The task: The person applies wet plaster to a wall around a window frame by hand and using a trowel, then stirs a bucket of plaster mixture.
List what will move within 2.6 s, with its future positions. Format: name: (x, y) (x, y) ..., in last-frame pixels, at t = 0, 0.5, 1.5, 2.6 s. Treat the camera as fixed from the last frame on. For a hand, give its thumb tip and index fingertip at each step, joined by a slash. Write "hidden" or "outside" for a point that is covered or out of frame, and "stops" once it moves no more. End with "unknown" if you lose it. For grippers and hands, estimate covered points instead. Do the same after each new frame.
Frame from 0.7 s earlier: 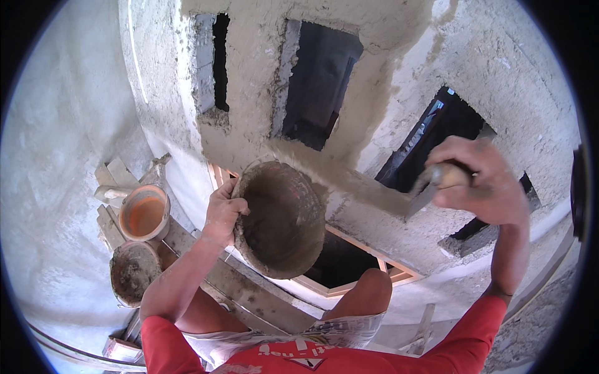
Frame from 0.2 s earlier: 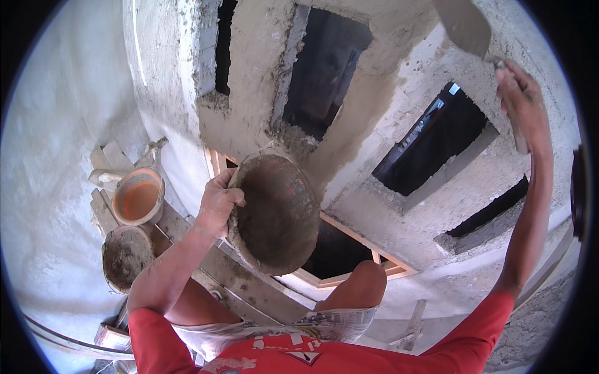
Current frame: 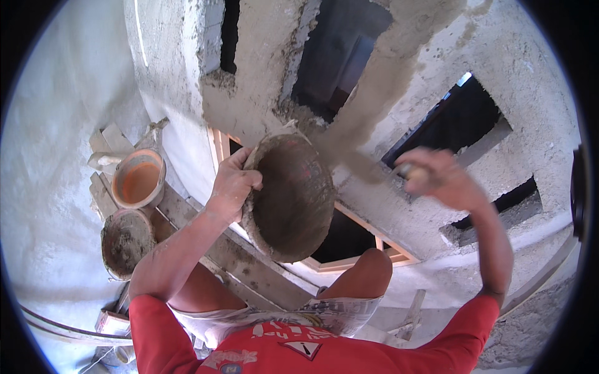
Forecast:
plaster-coated bucket: (289, 196) (285, 197) (270, 175) (282, 193)
wooden-handled trowel: (384, 174) (315, 210) (329, 178) (325, 199)
left hand: (258, 183)/(269, 156) (266, 185)/(276, 155) (247, 163)/(252, 137) (268, 179)/(278, 160)
right hand: (410, 180)/(402, 161) (325, 220)/(319, 209) (371, 199)/(373, 173) (341, 212)/(333, 199)

